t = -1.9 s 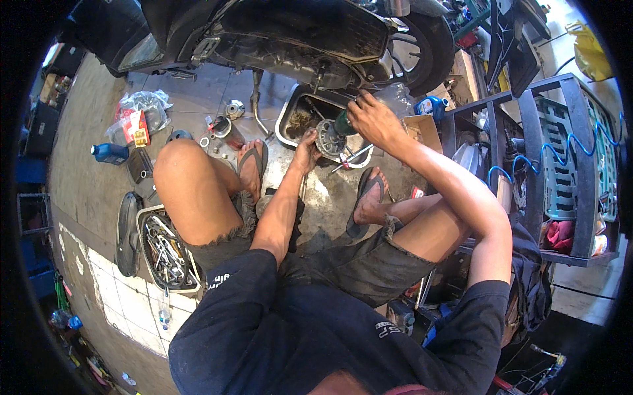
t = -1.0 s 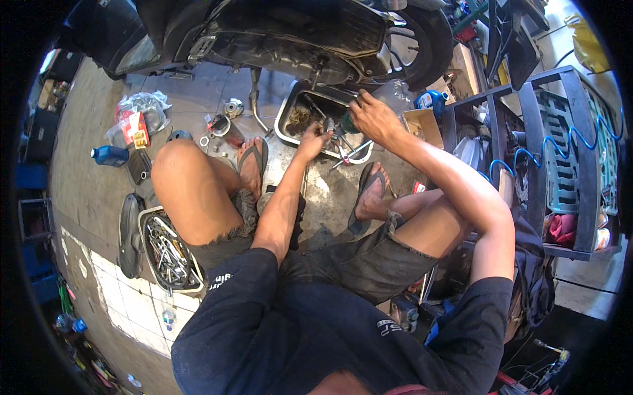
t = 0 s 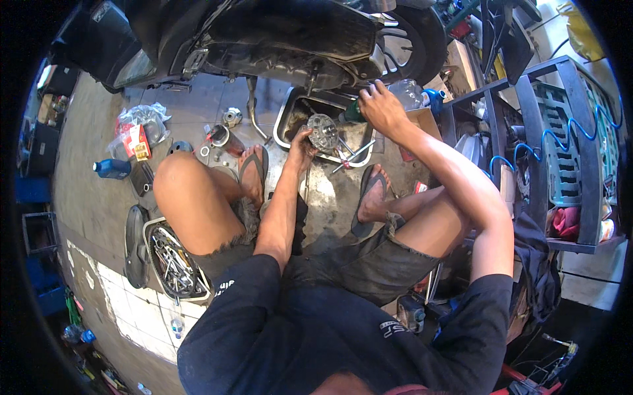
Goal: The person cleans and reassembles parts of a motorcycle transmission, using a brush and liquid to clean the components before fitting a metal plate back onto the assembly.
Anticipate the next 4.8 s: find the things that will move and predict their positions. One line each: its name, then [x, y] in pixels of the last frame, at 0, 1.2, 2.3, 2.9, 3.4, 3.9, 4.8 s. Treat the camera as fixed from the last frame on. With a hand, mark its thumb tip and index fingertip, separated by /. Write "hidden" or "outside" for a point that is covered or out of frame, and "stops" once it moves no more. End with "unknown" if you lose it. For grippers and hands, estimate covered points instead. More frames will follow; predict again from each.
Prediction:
clear plastic bottle of green liquid: [384, 103] [370, 101] [383, 104] [388, 106] [375, 112] [372, 123] [384, 108]
right hand: [364, 108]/[366, 102] [356, 118]/[352, 111] [363, 108]/[365, 100] [369, 105]/[372, 100] [365, 107]/[368, 106] [370, 119]/[372, 117] [373, 105]/[372, 99]

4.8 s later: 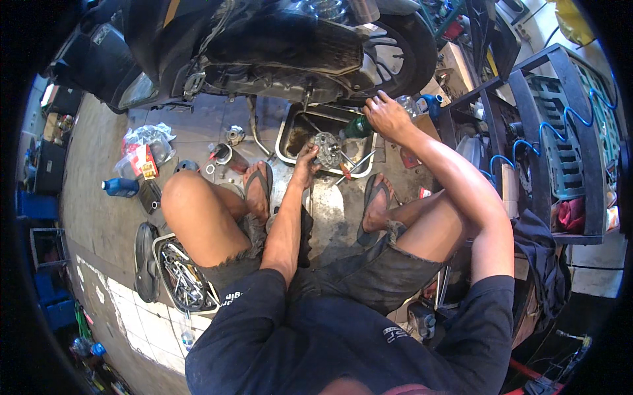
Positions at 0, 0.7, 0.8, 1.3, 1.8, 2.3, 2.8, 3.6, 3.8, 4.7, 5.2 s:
round metal variator pulley: [325, 149] [322, 149] [325, 150] [323, 149] [324, 133] [313, 140] [313, 144] stops
clear plastic bottle of green liquid: [382, 118] [368, 115] [371, 115] [374, 116] [377, 118] [372, 122] [367, 129] [371, 124] [371, 128] stops
left hand: [317, 147]/[316, 147] [310, 146]/[311, 144] [313, 147]/[313, 146] [322, 145]/[318, 150] [330, 141]/[317, 140] [300, 140]/[304, 137] [299, 145]/[307, 141] [300, 149]/[305, 142] [302, 149]/[305, 141] [298, 151]/[301, 145] [300, 149]/[306, 142]
right hand: [371, 116]/[370, 110] [359, 120]/[352, 109] [363, 119]/[357, 108] [364, 120]/[362, 110] [368, 119]/[366, 110] [364, 125]/[364, 119] [368, 141]/[371, 132] [359, 126]/[359, 118] [359, 131]/[357, 123] [360, 132]/[355, 121] [356, 132]/[351, 121]

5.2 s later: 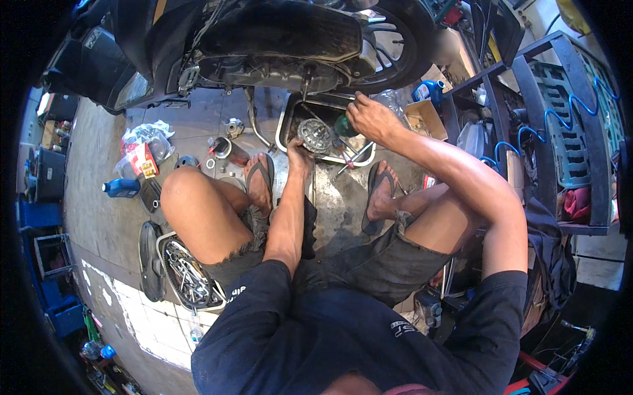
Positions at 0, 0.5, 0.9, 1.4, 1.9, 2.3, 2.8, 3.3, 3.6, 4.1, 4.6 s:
round metal variator pulley: [315, 135] [321, 138] [321, 136] [323, 131] [325, 133] [322, 133] [331, 119] [329, 124] [315, 134] [315, 131] [324, 125]
clear plastic bottle of green liquid: [368, 115] [367, 110] [380, 112] [374, 111] [385, 110] [383, 121] [382, 131] [408, 134] [413, 141] [407, 147] [410, 146]
left hand: [301, 139]/[306, 132] [311, 139]/[313, 135] [309, 138]/[313, 132] [330, 142]/[322, 138] [328, 150]/[328, 137] [336, 139]/[326, 134] [315, 116]/[324, 109] [311, 121]/[320, 116] [301, 131]/[305, 130] [300, 130]/[307, 125] [301, 123]/[313, 117]
right hand: [358, 120]/[352, 109] [358, 114]/[355, 106] [371, 112]/[369, 105] [363, 114]/[359, 105] [374, 111]/[373, 104] [392, 132]/[388, 108] [386, 151]/[385, 120] [401, 146]/[406, 125] [404, 150]/[416, 129] [391, 151]/[408, 140] [404, 193]/[407, 190]

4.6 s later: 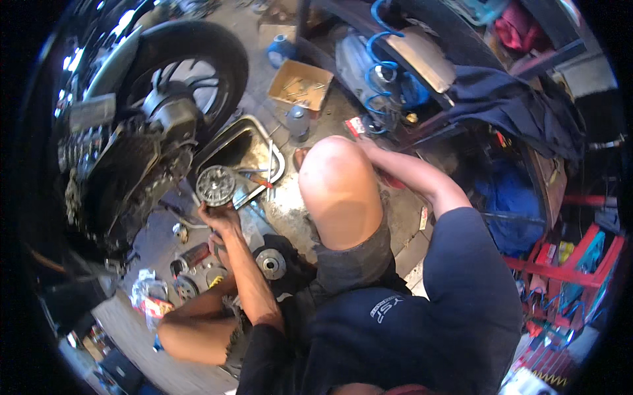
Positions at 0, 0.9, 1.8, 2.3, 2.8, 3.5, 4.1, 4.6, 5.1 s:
round metal variator pulley: [216, 186] [266, 209] [287, 219] [280, 219] [282, 224] [283, 217] [272, 222] [271, 223] [283, 225]
metal air blow gun: hidden [289, 157] [279, 180] [280, 177] [258, 180] [255, 190] [258, 181] [254, 183] [253, 188]
left hand: [198, 205]/[203, 188] [251, 206]/[254, 210] [265, 217]/[270, 221] [257, 222]/[264, 219] [259, 221]/[271, 210] [259, 224]/[271, 212] [247, 231]/[259, 215] [248, 229]/[260, 213] [258, 223]/[271, 211]
right hand: [338, 153]/[340, 147] [301, 159]/[293, 158] [279, 191]/[290, 179] [278, 190]/[288, 177] [255, 190]/[268, 182] [260, 204]/[268, 190] [262, 194]/[269, 175] [257, 195]/[259, 175] [255, 200]/[253, 180]

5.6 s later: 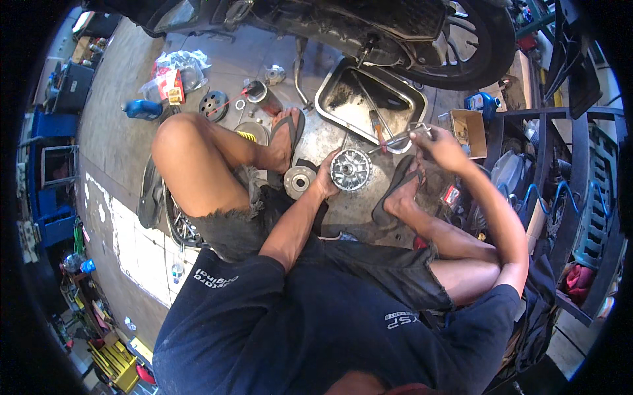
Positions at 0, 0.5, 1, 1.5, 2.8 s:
round metal variator pulley: [350, 170] [349, 164] [355, 163] [360, 162] [350, 154]
left hand: [338, 148]/[359, 154] [336, 144]/[356, 145] [339, 143]/[360, 148] [342, 141]/[360, 148] [349, 138]/[369, 137]
right hand: [412, 137]/[413, 144] [411, 141]/[415, 144] [409, 143]/[418, 133] [406, 138]/[416, 126] [404, 134]/[406, 132]

